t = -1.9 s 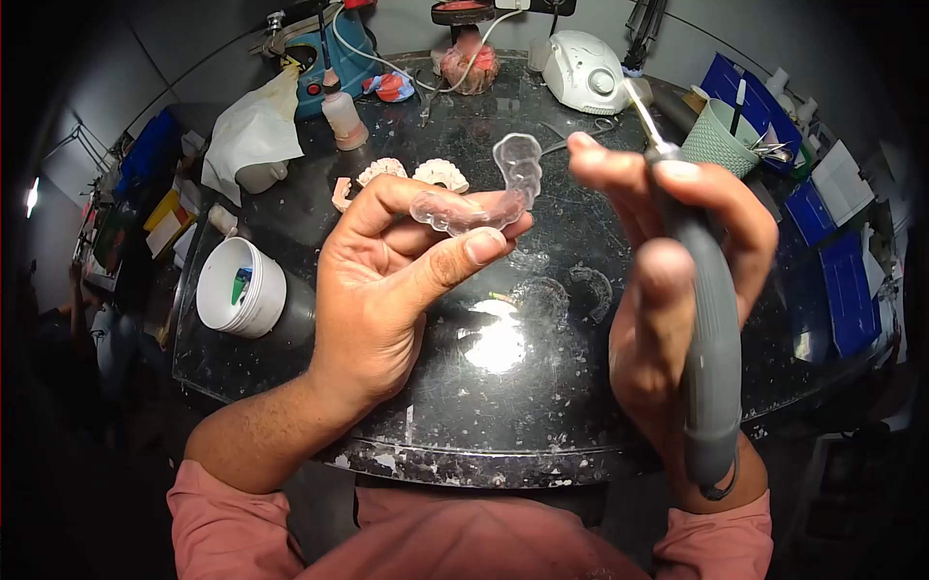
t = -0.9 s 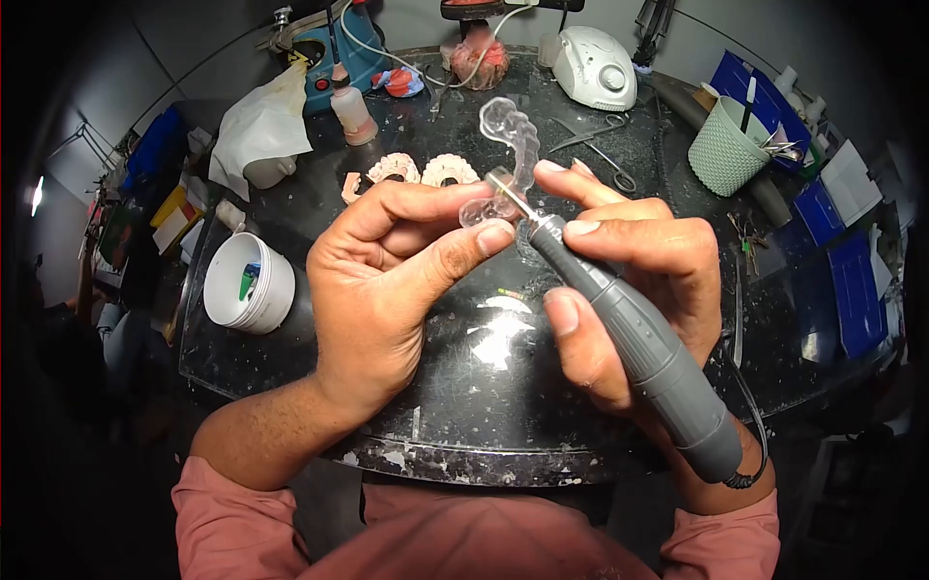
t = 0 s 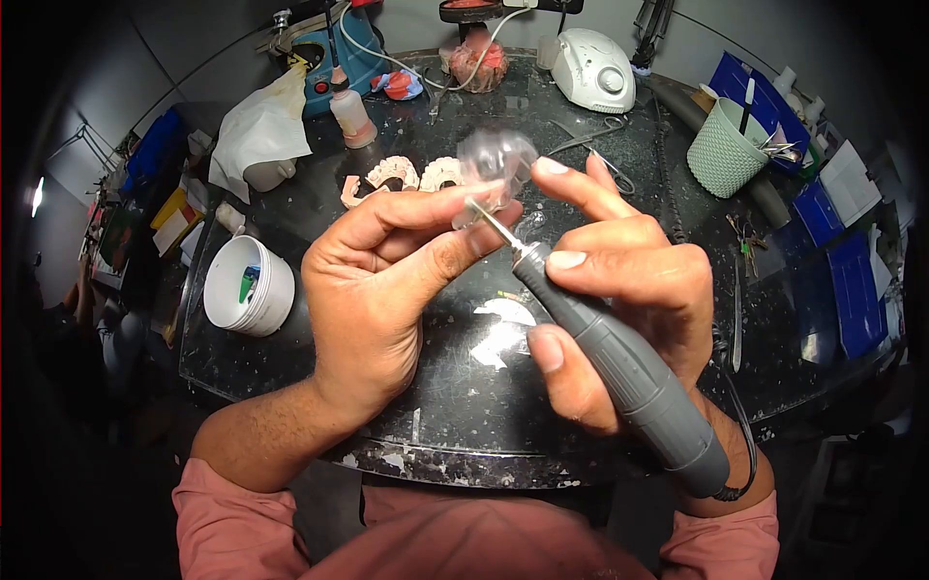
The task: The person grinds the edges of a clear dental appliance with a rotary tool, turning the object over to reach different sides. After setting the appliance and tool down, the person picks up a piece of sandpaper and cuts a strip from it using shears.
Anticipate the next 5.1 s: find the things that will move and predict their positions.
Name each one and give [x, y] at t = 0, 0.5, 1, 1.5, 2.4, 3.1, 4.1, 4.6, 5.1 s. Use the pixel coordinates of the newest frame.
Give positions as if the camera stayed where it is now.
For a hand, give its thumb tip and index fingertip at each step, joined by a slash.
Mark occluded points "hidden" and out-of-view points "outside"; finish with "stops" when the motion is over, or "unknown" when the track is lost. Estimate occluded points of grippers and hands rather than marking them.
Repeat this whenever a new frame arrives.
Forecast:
clear dental appliance: [501, 167] [513, 161] [510, 162] [511, 161] [514, 162] [511, 176] [512, 156] [522, 151] [513, 158]
gray rotary tool handpiece: [621, 362] [643, 355] [625, 366] [630, 370] [630, 364] [665, 354] [629, 370] [629, 355] [625, 369]
left hand: [474, 238]/[469, 193] [484, 252]/[484, 204] [479, 249]/[479, 206] [485, 241]/[481, 198] [484, 251]/[484, 207] [476, 242]/[480, 192] [458, 214]/[469, 192] [467, 219]/[477, 190] [485, 243]/[493, 197]
right hand: [533, 335]/[578, 255] [540, 335]/[587, 253] [532, 334]/[579, 256] [539, 333]/[592, 256] [537, 333]/[587, 252] [569, 334]/[612, 245] [537, 333]/[600, 258] [548, 306]/[586, 240] [542, 320]/[582, 252]

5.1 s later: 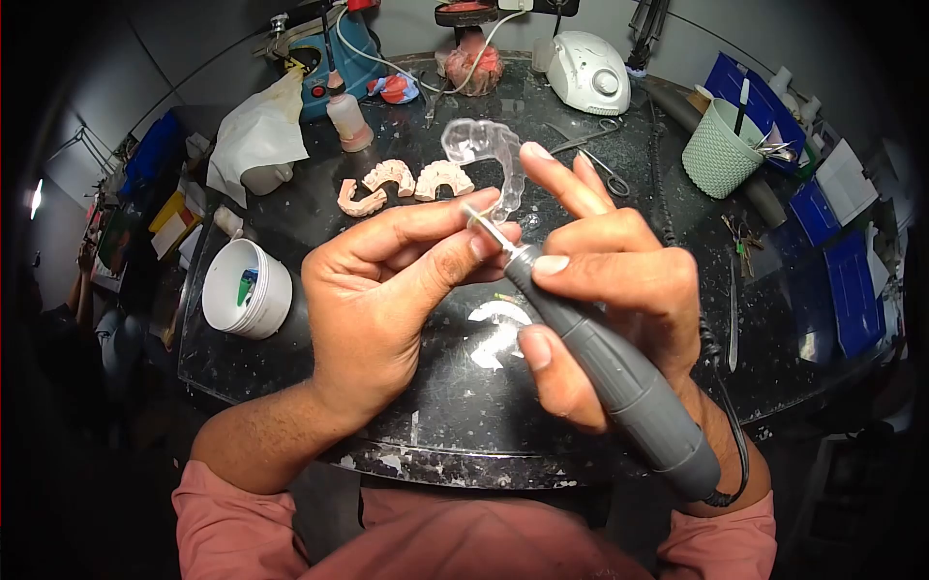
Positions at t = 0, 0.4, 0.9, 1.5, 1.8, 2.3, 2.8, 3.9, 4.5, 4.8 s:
clear dental appliance: [505, 162] [501, 159] [533, 185] [513, 213] [495, 228] [501, 246] [468, 241] [461, 233] stops
gray rotary tool handpiece: [615, 370] [625, 369] [687, 290] [672, 295] [654, 292] [659, 334] [584, 377] [585, 394] [571, 396] [574, 392]
left hand: [478, 246]/[485, 201] [475, 239]/[483, 196] [487, 247]/[498, 208] [507, 260]/[528, 242] [514, 277]/[499, 184] [503, 262]/[504, 210] [486, 262]/[485, 193] [483, 253]/[483, 178] [486, 259]/[491, 190] [483, 254]/[488, 184]
right hand: [534, 322]/[571, 255] [538, 328]/[580, 256] [586, 228]/[622, 165] [561, 248]/[593, 181] [552, 251]/[573, 192] [569, 311]/[584, 188] [500, 344]/[558, 273] [497, 374]/[553, 302] [487, 368]/[530, 301] [493, 363]/[539, 292]

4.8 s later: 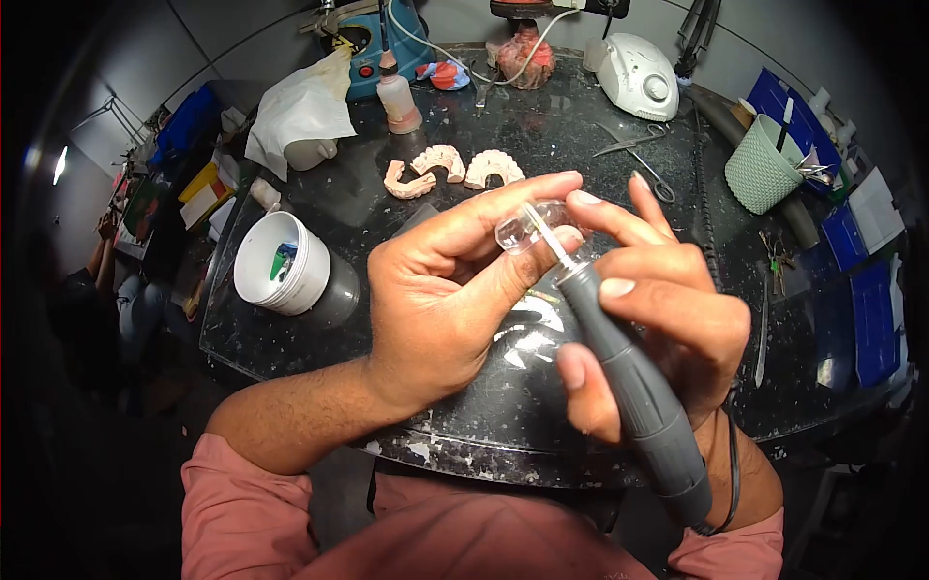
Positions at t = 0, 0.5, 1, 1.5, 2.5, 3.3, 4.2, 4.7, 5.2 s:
clear dental appliance: [531, 223] [538, 230] [536, 234] [563, 222] [581, 245] [578, 198] [581, 196] [591, 191] [593, 198]
gray rotary tool handpiece: [639, 389] [635, 387] [646, 382] [725, 305] [728, 313] [695, 332] [703, 332] [698, 339] [692, 351]
left hand: [553, 244]/[562, 175] [554, 248]/[557, 175] [554, 263]/[555, 190] [558, 243]/[552, 170] [545, 225]/[585, 204] [538, 207]/[564, 169] [541, 226]/[555, 165] [552, 239]/[559, 164] [547, 222]/[551, 171]
right hand: [555, 356]/[619, 286] [547, 366]/[610, 294] [566, 346]/[636, 283] [634, 228]/[643, 190] [632, 237]/[678, 187] [614, 284]/[629, 225] [628, 280]/[648, 220] [619, 277]/[648, 221] [616, 290]/[642, 235]

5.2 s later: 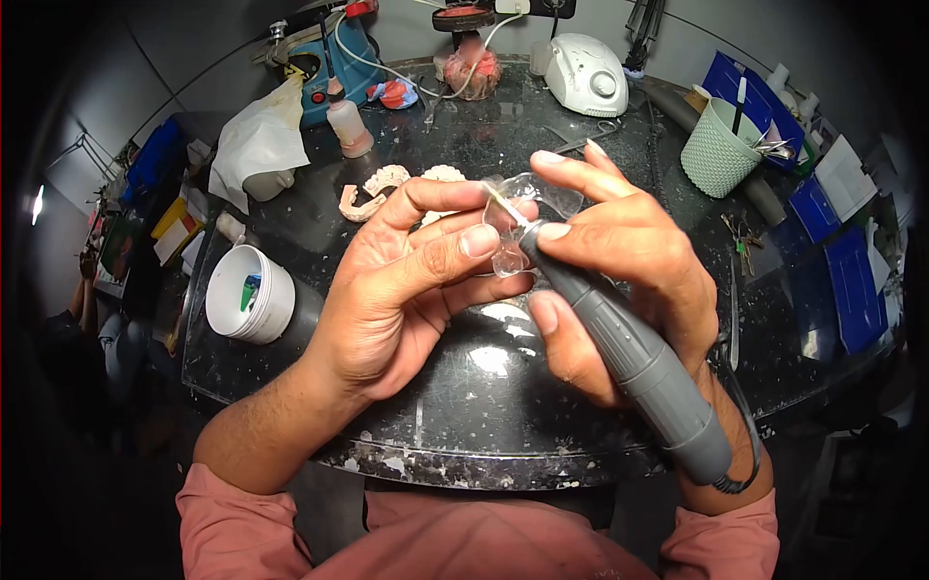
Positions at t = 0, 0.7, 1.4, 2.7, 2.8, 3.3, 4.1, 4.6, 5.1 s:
clear dental appliance: [520, 206] [516, 212] [510, 219] [504, 221] [499, 219] [501, 215] [494, 211] [523, 230] [537, 249]
gray rotary tool handpiece: [631, 348] [637, 351] [632, 353] [633, 353] [631, 352] [639, 352] [631, 362] [681, 296] [668, 311]
left hand: [473, 235]/[478, 184] [477, 249]/[467, 208] [485, 263]/[493, 188] [495, 274]/[489, 176] [495, 275]/[489, 177] [493, 273]/[487, 179] [486, 258]/[477, 186] [508, 279]/[502, 211] [519, 284]/[542, 247]
right hand: [549, 294]/[560, 238] [551, 292]/[568, 234] [548, 299]/[574, 242] [555, 283]/[577, 229] [557, 289]/[579, 231] [548, 285]/[581, 233] [547, 306]/[577, 251] [582, 234]/[616, 176] [559, 254]/[594, 185]

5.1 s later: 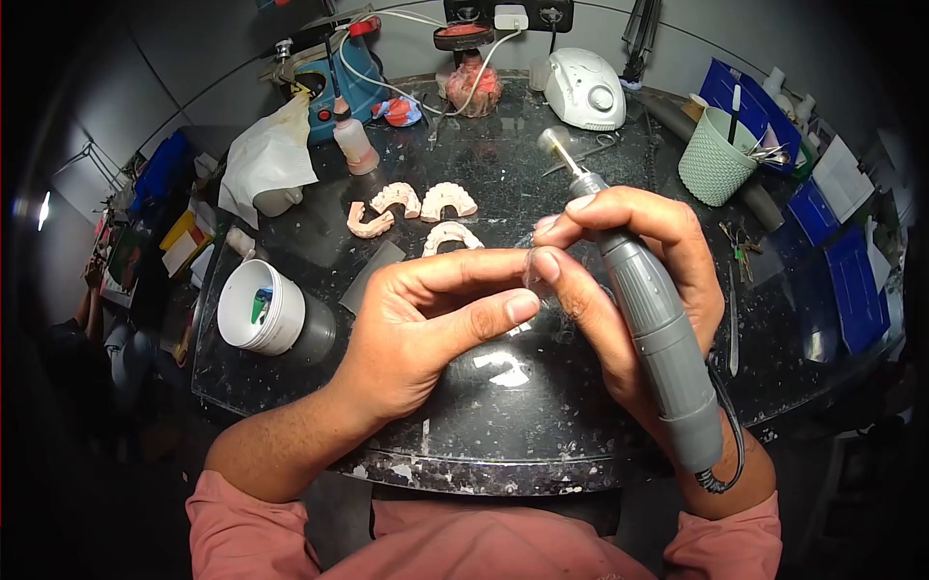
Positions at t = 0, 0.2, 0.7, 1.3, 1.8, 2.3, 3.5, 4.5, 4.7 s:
clear dental appliance: [534, 264] [534, 273] [503, 235] [507, 232] [518, 223] [513, 224] [503, 197] [496, 198] [488, 200]
gray rotary tool handpiece: [658, 319] [680, 344] [598, 373] [604, 380] [617, 379] [612, 385] [622, 374] [616, 382] [608, 386]
left hand: [518, 297]/[540, 262] [495, 276]/[522, 234] [479, 257]/[509, 219] [482, 273]/[486, 215] [478, 273]/[487, 223] [488, 288]/[476, 232] [473, 274]/[445, 230] [476, 280]/[447, 238] [481, 282]/[449, 248]
right hand: [554, 269]/[585, 204] [586, 291]/[597, 198] [530, 312]/[562, 275] [522, 328]/[572, 288] [535, 337]/[595, 279] [520, 345]/[576, 290] [526, 339]/[572, 279] [521, 347]/[572, 282] [512, 351]/[555, 294]

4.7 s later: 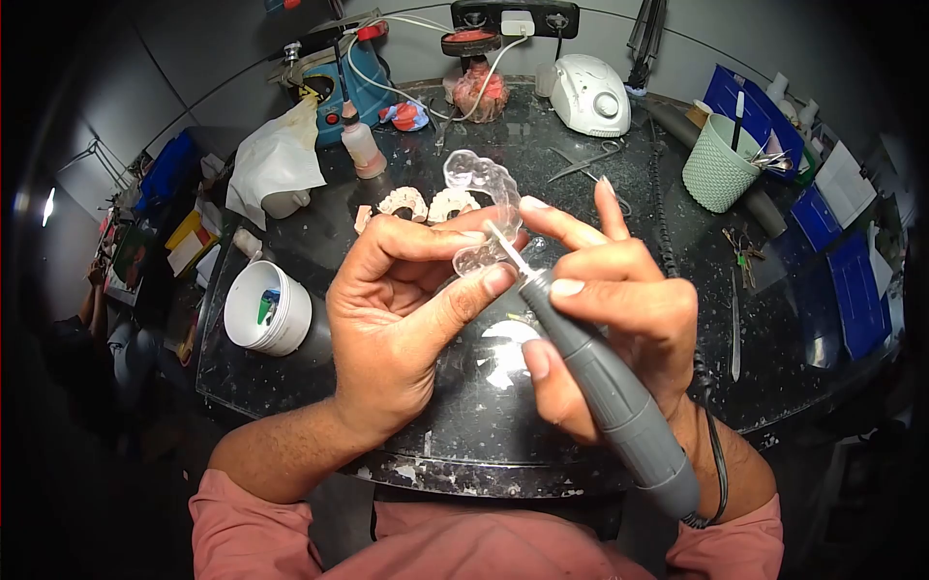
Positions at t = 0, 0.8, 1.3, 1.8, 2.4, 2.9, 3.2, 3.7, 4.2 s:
clear dental appliance: [498, 206] [486, 213] [482, 211] [482, 211] [489, 213] [489, 224] [483, 216] [541, 243] [556, 239]
gray rotary tool handpiece: [613, 389] [607, 396] [594, 408] [593, 408] [593, 401] [634, 386] [633, 395] [680, 315] [695, 301]
left hand: [490, 286]/[460, 252] [491, 286]/[463, 255] [485, 285]/[456, 258] [487, 283]/[454, 256] [490, 289]/[457, 262] [483, 286]/[457, 259] [485, 278]/[459, 247] [507, 287]/[507, 265] [459, 250]/[531, 248]
right hand: [519, 354]/[563, 298] [522, 363]/[558, 302] [516, 369]/[542, 316] [512, 373]/[542, 309] [509, 362]/[557, 307] [532, 364]/[583, 291] [526, 385]/[569, 309] [566, 270]/[613, 202] [586, 251]/[618, 179]

